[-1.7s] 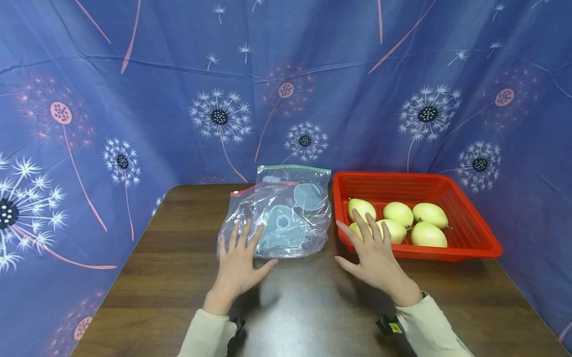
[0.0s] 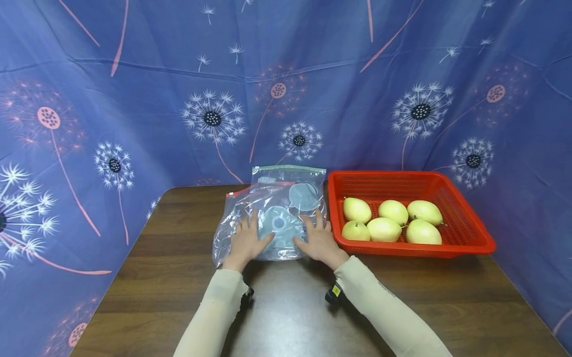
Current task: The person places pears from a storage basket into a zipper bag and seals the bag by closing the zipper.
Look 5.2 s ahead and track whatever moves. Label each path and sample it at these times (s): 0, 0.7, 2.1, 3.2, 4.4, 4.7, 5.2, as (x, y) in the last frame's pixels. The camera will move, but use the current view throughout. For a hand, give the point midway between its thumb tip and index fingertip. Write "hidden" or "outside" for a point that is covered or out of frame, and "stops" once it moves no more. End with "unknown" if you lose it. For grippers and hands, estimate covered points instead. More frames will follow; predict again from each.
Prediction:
clear zipper bag with green seal: (285, 212) (285, 217) (275, 202) (296, 223) (293, 214) (297, 226) (290, 239)
left hand: (268, 223) (270, 230) (254, 223) (258, 251) (259, 242) (253, 244) (253, 204)
right hand: (302, 229) (302, 240) (297, 241) (340, 173) (345, 178) (347, 184) (339, 193)

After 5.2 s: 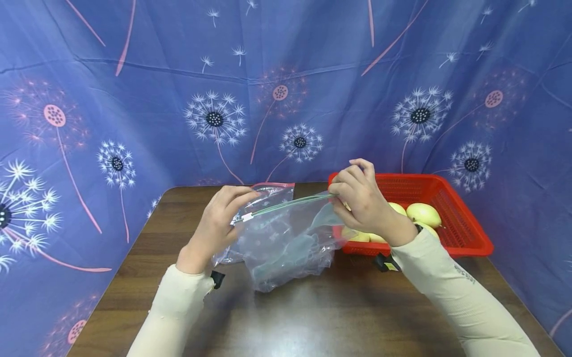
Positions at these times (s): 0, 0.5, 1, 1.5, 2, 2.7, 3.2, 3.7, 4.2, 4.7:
clear zipper bag with green seal: (291, 238) (286, 252) (289, 253) (289, 247) (294, 237) (298, 236) (285, 228) (259, 215) (248, 237) (257, 243)
left hand: (255, 203) (305, 213) (311, 217) (297, 205) (284, 204) (254, 213) (244, 194) (238, 189) (252, 206) (276, 228)
right hand: (340, 193) (333, 194) (329, 194) (322, 205) (334, 215) (359, 209) (355, 207) (329, 216) (307, 245) (310, 258)

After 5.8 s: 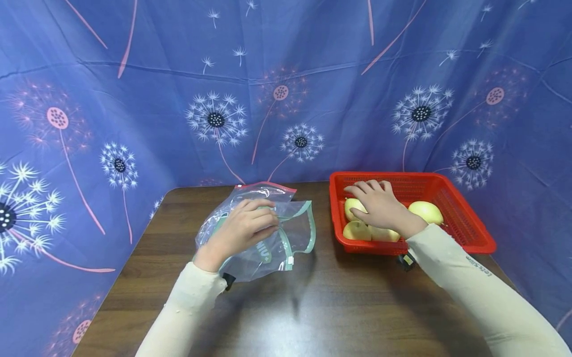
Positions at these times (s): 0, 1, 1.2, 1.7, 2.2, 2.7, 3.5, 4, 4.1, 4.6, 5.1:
yellow pear: (355, 209) (355, 210) (356, 208) (356, 208) (355, 205) (351, 195) (316, 215) (300, 227) (296, 230) (297, 241) (300, 246)
right hand: (355, 201) (359, 208) (358, 208) (358, 208) (358, 205) (354, 196) (318, 219) (299, 235) (298, 241) (301, 252) (307, 256)

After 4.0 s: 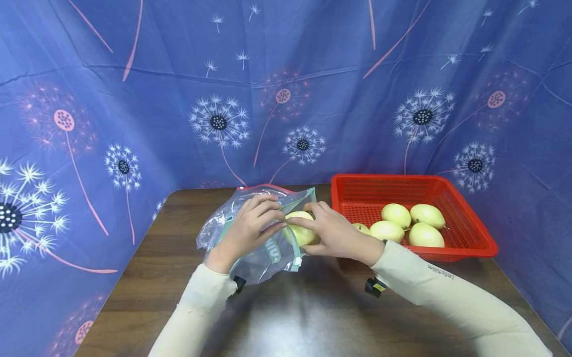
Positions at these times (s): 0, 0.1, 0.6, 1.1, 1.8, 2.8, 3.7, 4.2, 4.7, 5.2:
clear zipper bag with green seal: (264, 243) (264, 243) (268, 245) (272, 247) (274, 248) (279, 246) stops
yellow pear: (301, 228) (298, 232) (298, 243) (302, 248) hidden hidden hidden hidden hidden hidden
right hand: (300, 237) (299, 243) (303, 253) (308, 258) (308, 252) (342, 221) (383, 223) (382, 234) (380, 233) (382, 228)

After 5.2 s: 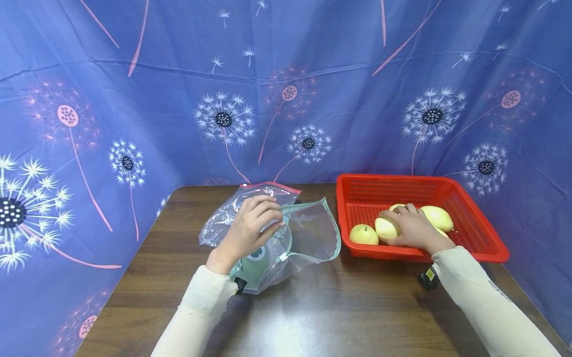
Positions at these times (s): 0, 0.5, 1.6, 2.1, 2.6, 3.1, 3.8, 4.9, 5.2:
yellow pear: (388, 228) (391, 214) (340, 221) (318, 235) (312, 243) (313, 249) (277, 258) stops
right hand: (389, 230) (392, 218) (341, 226) (320, 242) (312, 252) (315, 258) (315, 258) (330, 240) (345, 229)

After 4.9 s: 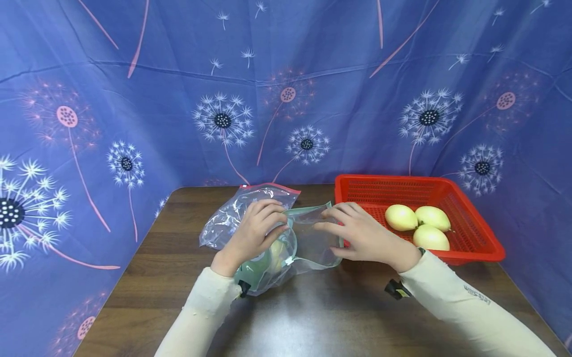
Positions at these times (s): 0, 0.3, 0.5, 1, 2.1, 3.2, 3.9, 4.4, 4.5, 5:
yellow pear: (361, 235) (361, 235) (361, 235) (361, 235) (363, 232) (367, 219) (359, 209) (336, 224) (331, 229) (316, 244)
right hand: (328, 240) (343, 228) (354, 223) (365, 226) (364, 234) (370, 222) (360, 215) (336, 234) (331, 239) (315, 256)

